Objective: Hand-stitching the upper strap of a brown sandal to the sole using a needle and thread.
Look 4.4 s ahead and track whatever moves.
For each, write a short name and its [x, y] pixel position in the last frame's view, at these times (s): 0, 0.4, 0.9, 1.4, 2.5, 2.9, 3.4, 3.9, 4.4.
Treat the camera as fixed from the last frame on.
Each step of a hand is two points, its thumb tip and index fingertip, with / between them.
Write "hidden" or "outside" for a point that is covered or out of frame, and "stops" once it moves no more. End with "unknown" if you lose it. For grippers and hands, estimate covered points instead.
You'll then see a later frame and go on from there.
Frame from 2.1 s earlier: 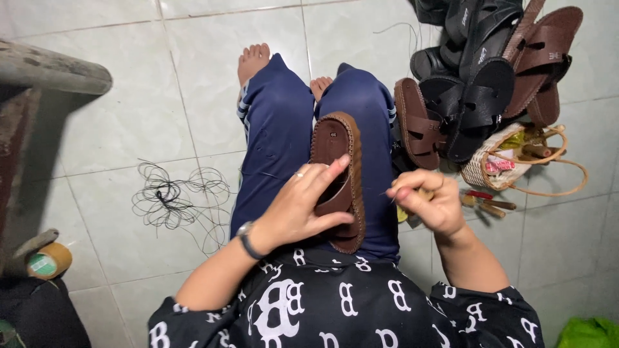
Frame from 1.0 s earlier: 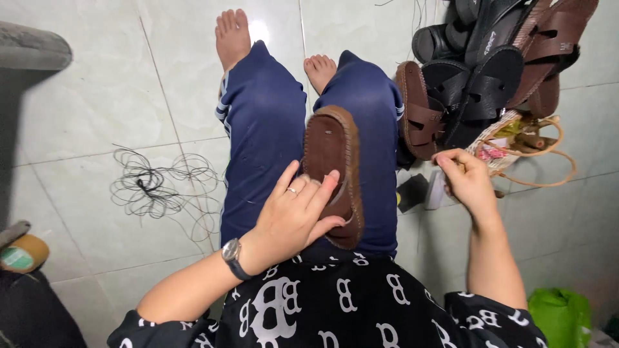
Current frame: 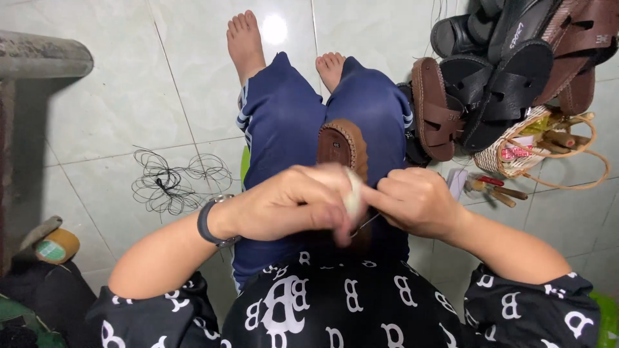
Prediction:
brown sandal: [343, 159] [338, 183] [345, 194] [341, 189] [345, 188] [343, 180] [336, 180] [336, 176] [341, 178]
wooden-handled stitching awl: hidden hidden [379, 198] [364, 199] [463, 196] [426, 210] [582, 209] [477, 196] [391, 185]
stitching thread: [366, 223] [312, 183] [267, 171] [352, 233] [388, 191] [366, 218] [277, 171] [352, 218] [347, 205]
left hand: [342, 209]/[344, 231] [265, 131]/[264, 157] [358, 234]/[349, 177] [323, 214]/[310, 167] [332, 198]/[346, 180] [320, 193]/[337, 181] [141, 121]/[158, 103] [321, 194]/[329, 209] [348, 224]/[339, 168]
right hand: [377, 195]/[359, 187] [375, 200]/[357, 177] [388, 209]/[366, 191] [364, 206]/[360, 194] [446, 213]/[408, 182] [369, 223]/[364, 220] outside [365, 188]/[345, 170] [380, 195]/[359, 176]

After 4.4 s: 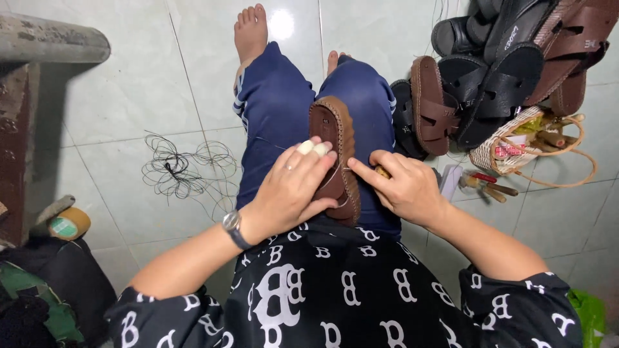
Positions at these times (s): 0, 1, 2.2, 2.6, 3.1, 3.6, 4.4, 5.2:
brown sandal: [336, 161] [338, 143] [344, 148] [347, 149] [332, 155] [343, 153] stops
wooden-handled stitching awl: [381, 171] [361, 157] [401, 177] [443, 186] [527, 138] [476, 146] [384, 159] [368, 158]
stitching thread: [340, 186] [338, 166] [373, 167] [403, 176] [286, 118] [359, 182] [348, 168] [345, 155]
left hand: [341, 203]/[334, 152] [336, 182]/[330, 180] [370, 168]/[375, 134] [367, 169]/[374, 131] [222, 118]/[237, 88] [341, 167]/[337, 184] [351, 192]/[347, 139] [338, 169]/[344, 145]
right hand: [371, 180]/[353, 162] [363, 164]/[360, 155] [383, 174]/[382, 163] [437, 193]/[432, 188] [505, 132]/[509, 123] [369, 159]/[355, 140] [383, 169]/[363, 152] [367, 167]/[364, 150]

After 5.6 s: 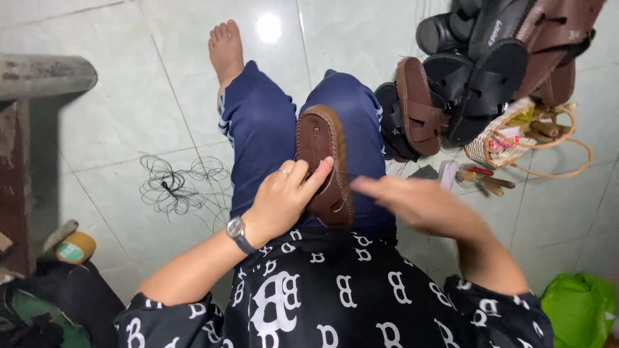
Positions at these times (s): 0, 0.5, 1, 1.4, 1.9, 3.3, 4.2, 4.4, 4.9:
wooden-handled stitching awl: [360, 178] [375, 182] [390, 186] [382, 181] [373, 176] [399, 173] [385, 183] [372, 189] [474, 165]
stitching thread: [350, 186] [335, 171] [333, 179] [346, 199] [331, 187] [359, 174] [355, 175] [344, 176] [343, 179]
left hand: [309, 176]/[326, 164] [302, 183]/[314, 170] [295, 170]/[295, 164] [279, 137]/[289, 158] [332, 210]/[329, 159] [328, 178]/[339, 156] [308, 178]/[323, 161] [305, 181]/[321, 163] [306, 186]/[320, 168]
right hand: [392, 198]/[360, 184] [355, 185]/[353, 173] [377, 185]/[393, 142] [353, 178]/[336, 161] [368, 183]/[344, 168] [402, 181]/[374, 166] [370, 173]/[368, 173] [366, 185]/[354, 181] [357, 192]/[350, 187]

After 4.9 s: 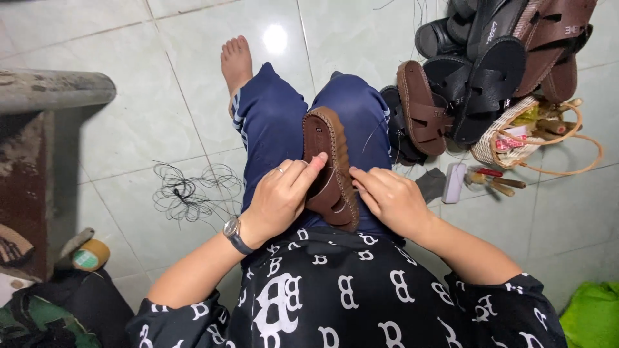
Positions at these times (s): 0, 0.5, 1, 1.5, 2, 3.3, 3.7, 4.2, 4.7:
wooden-handled stitching awl: [471, 150] [590, 116] [477, 143] [368, 169] [363, 165] hidden [376, 181] [372, 177] [376, 166]
stitching thread: [343, 170] [371, 160] [341, 196] [339, 199] [324, 178] hidden [332, 175] stops
left hand: [308, 177]/[321, 160] [172, 143]/[191, 118] [322, 194]/[325, 207] [335, 187]/[339, 170] [326, 194]/[317, 150] [348, 173]/[349, 149] [324, 186]/[313, 138] [325, 195]/[324, 144] [328, 191]/[329, 147]
right hand: [358, 183]/[352, 179] [558, 96]/[557, 89] [350, 166]/[334, 150] [347, 179]/[337, 152] [365, 172]/[343, 158] [386, 172]/[357, 156] [347, 185]/[339, 182] [346, 172]/[339, 171] [347, 173]/[348, 139]

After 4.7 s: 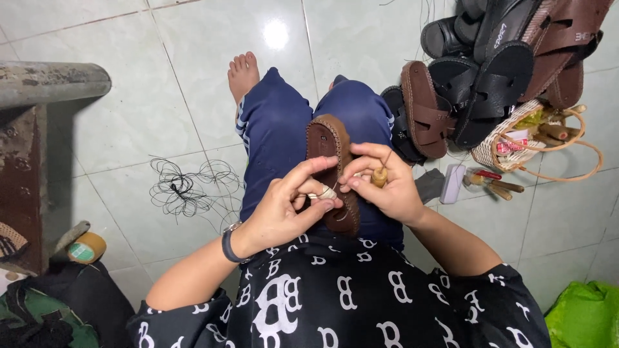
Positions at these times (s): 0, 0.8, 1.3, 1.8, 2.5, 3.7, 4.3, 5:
wooden-handled stitching awl: [379, 177] [378, 181] [369, 182] [584, 146] hidden [353, 168] [380, 173] [400, 199]
stitching thread: [336, 184] [332, 186] [331, 189] [309, 170] [325, 191] [276, 152] [277, 160] [401, 175]
left hand: [330, 204]/[333, 160] [323, 193]/[328, 164] [319, 182]/[322, 160] [194, 134]/[194, 110] [329, 163]/[335, 148] [336, 193]/[320, 181] [350, 187]/[348, 151] [349, 189]/[348, 152]
right hand: [349, 182]/[351, 149] [345, 190]/[356, 134] [343, 189]/[348, 144] [560, 110]/[546, 101] [345, 167]/[331, 147] [355, 174]/[346, 163] [375, 179]/[350, 164] [399, 194]/[391, 182]

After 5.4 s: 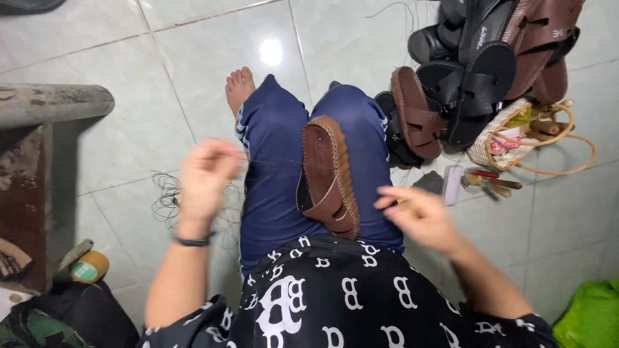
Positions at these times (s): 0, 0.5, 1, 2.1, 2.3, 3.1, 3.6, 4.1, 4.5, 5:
brown sandal: [328, 178] [303, 180] [299, 184] [287, 180] [313, 182] [313, 181] [313, 179] [315, 181] [324, 180] [329, 182]
wooden-handled stitching awl: [406, 205] [360, 237] [434, 205] [445, 201] [428, 187] [360, 162] [361, 166] [362, 160] [350, 160] [333, 158]
left hand: [240, 156]/[239, 154] [325, 203]/[292, 145] [315, 192]/[302, 141] [292, 198]/[284, 137] [321, 195]/[316, 136] [311, 194]/[300, 127] [313, 189]/[303, 121] [319, 194]/[309, 121] [319, 192]/[308, 128] [322, 192]/[310, 130]
right hand: [372, 218]/[368, 193] [340, 239]/[341, 206] [432, 200]/[433, 189] [441, 201]/[439, 200] [420, 193]/[416, 173] [352, 172]/[333, 158] [355, 175]/[335, 163] [356, 169]/[337, 159] [351, 170]/[326, 158] [333, 167]/[312, 158]

